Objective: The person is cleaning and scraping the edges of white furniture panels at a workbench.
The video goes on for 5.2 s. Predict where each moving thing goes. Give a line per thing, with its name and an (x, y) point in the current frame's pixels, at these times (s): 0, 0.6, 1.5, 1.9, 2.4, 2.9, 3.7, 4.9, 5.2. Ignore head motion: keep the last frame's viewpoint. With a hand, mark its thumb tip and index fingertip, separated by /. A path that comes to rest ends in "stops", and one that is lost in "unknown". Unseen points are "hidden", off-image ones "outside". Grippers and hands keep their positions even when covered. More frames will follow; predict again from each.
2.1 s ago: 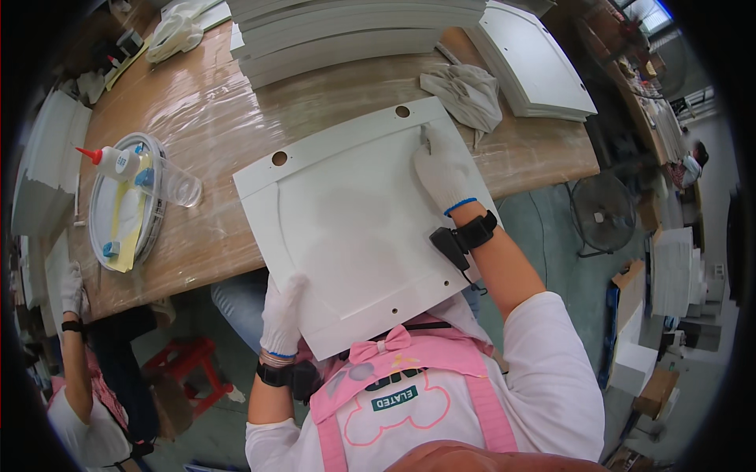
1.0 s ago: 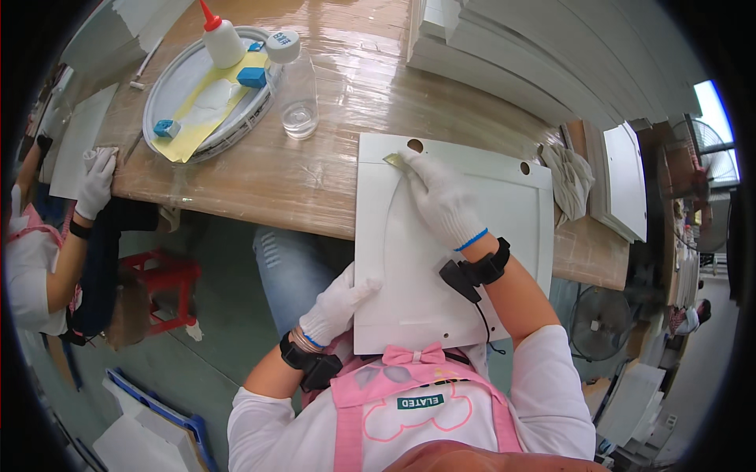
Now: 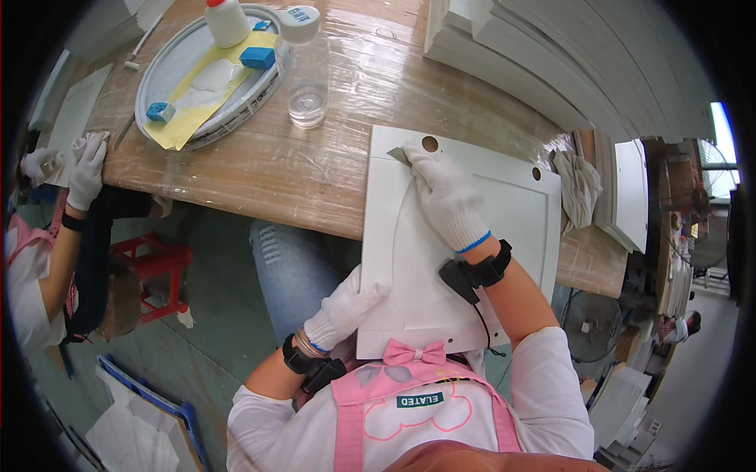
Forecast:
metal scraper blade: (399, 156) (391, 157) (387, 165) (393, 139) (396, 136) (417, 137) (477, 98) (395, 295) (385, 293)
right hand: (420, 171)/(409, 152) (414, 169)/(404, 150) (411, 171)/(402, 151) (411, 152)/(403, 129) (409, 150)/(405, 130) (430, 142)/(428, 125) (480, 108)/(466, 114) (419, 308)/(402, 287) (407, 311)/(386, 281)

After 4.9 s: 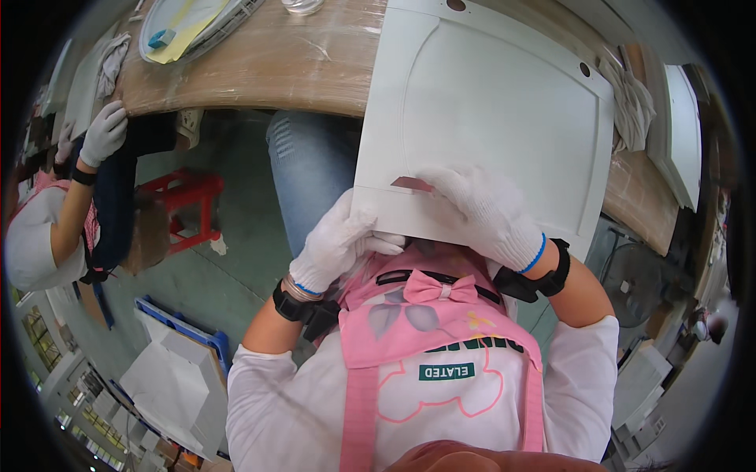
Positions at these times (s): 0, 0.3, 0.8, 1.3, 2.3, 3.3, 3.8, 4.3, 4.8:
white cabinet door panel: (496, 124) (489, 122) (489, 122) (490, 123) (492, 120) (495, 124) (496, 129) (520, 132) (524, 126)
metal scraper blade: (411, 184) (400, 183) (401, 178) (398, 178) (386, 171) (454, 148) (572, 218) (579, 215) (569, 209)
left hand: (369, 208)/(389, 194) (367, 205)/(386, 194) (365, 202)/(387, 191) (362, 200)/(385, 191) (366, 197)/(387, 190) (369, 195)/(376, 181) (367, 152)/(378, 151) (408, 175)/(417, 163) (413, 173)/(428, 175)
right hand: (440, 202)/(419, 174) (427, 208)/(401, 168) (428, 189)/(403, 162) (427, 192)/(407, 162) (418, 184)/(387, 153) (468, 168)/(456, 136) (580, 237)/(578, 234) (571, 238)/(583, 226) (569, 232)/(575, 224)

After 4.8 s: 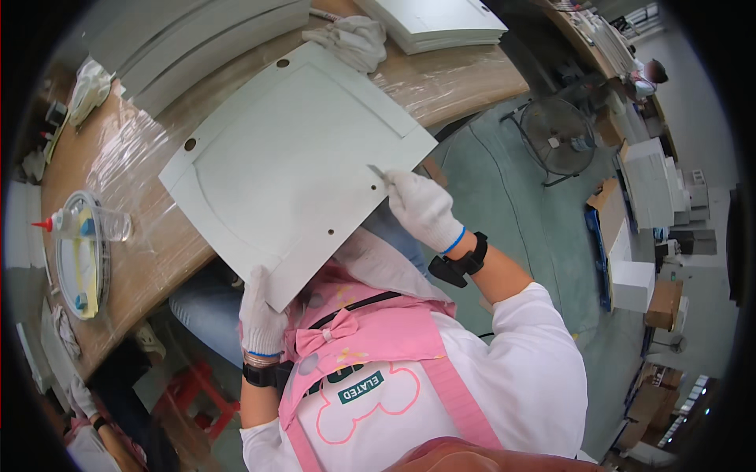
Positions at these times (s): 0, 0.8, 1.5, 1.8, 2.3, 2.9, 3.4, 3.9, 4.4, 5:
metal scraper blade: (378, 173) (356, 213) (351, 227) (346, 228) (344, 231) (347, 228) (343, 235) (348, 230) (344, 231) (314, 250)
right hand: (396, 186)/(396, 175) (367, 246)/(347, 219) (376, 251)/(354, 220) (370, 252)/(349, 223) (357, 260)/(344, 227) (366, 252)/(350, 223) (363, 256)/(346, 229) (371, 251)/(351, 226) (366, 251)/(348, 227) (346, 257)/(319, 234)

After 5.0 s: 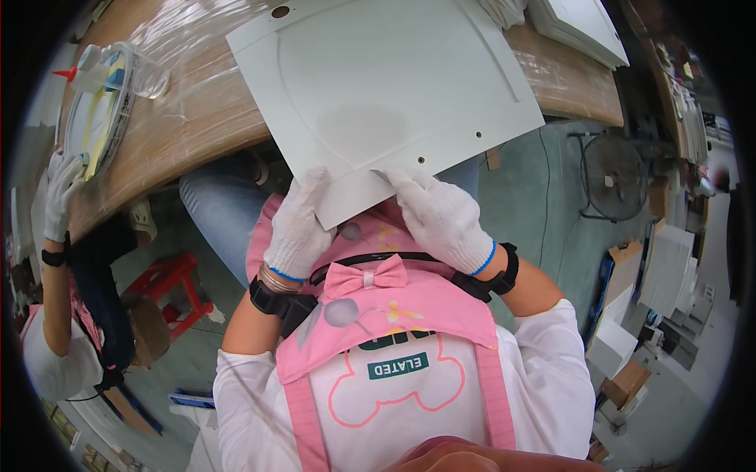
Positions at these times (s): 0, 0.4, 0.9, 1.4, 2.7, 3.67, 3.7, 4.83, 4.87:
metal scraper blade: (382, 176) (394, 164) (396, 165) (408, 146) (447, 131) (520, 111) (516, 110) (520, 114) (524, 113)
left hand: (311, 168)/(335, 164) (315, 169)/(333, 162) (316, 171)/(332, 164) (315, 169)/(332, 161) (304, 175)/(319, 172) stops
right hand: (413, 197)/(396, 160) (414, 193)/(399, 157) (413, 197)/(397, 159) (415, 182)/(406, 144) (484, 139)/(478, 115) (526, 138)/(528, 111) (526, 137)/(528, 110) (530, 132)/(531, 112) (531, 132)/(532, 113)

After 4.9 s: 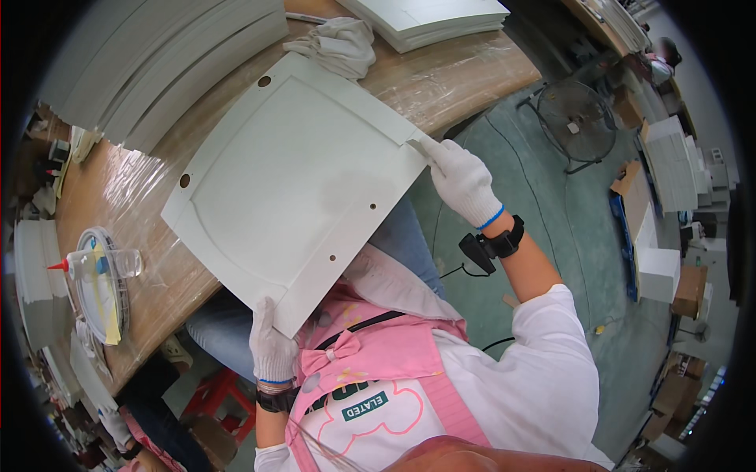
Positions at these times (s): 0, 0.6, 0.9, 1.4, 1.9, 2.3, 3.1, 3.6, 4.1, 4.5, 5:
white cabinet door panel: (294, 186) (294, 187) (295, 187) (292, 189) (291, 189) (288, 211) (285, 219) stops
metal scraper blade: (418, 147) (428, 136) (440, 129) (419, 133) (426, 120) (323, 109) (303, 105) stops
left hand: (262, 299)/(272, 288) (261, 299)/(270, 288) (261, 299)/(272, 286) (258, 300)/(270, 288) (266, 299)/(278, 288) (276, 323)/(281, 306) (281, 322)/(290, 307) unknown
right hand: (434, 160)/(425, 142) (441, 149)/(434, 129) (449, 140)/(444, 123) (435, 144)/(435, 137) (440, 125)/(445, 128) (339, 115)/(344, 118) (308, 117)/(299, 102) stops

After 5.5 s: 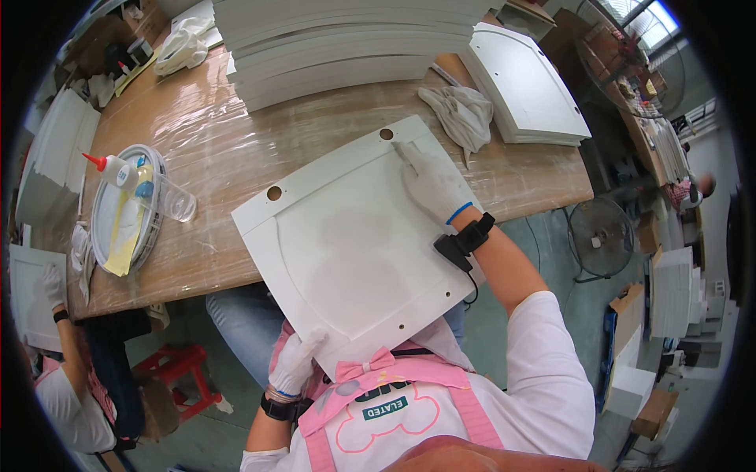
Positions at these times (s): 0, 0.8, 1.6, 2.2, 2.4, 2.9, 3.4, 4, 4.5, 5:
white cabinet door panel: (357, 240) (351, 252) (370, 240) (386, 258) (386, 267) (368, 248) (361, 250) (357, 254) (360, 240) (367, 238)
metal scraper blade: (398, 150) (345, 123) (318, 119) stops
white cleaning rag: (461, 116) (461, 116) (461, 107) (460, 210) (429, 228) (361, 199) (353, 329) (360, 361) (347, 320) (487, 248)
left hand: (319, 330)/(325, 316) (312, 331)/(321, 317) (318, 331)/(322, 317) (319, 339)/(323, 328) (320, 345)/(329, 339) (308, 329)/(320, 316) (296, 325)/(305, 309) (256, 335)/(305, 318) (256, 331)/(291, 316) (271, 324)/(286, 307)
right hand: (407, 165)/(400, 148) (344, 131)/(348, 129) (469, 115)/(478, 102) (481, 216)/(470, 189) (439, 226)/(439, 182) (380, 209)/(369, 163) (357, 320)/(329, 324) (371, 368)/(356, 370) (311, 355)/(296, 350) (500, 256)/(503, 237)

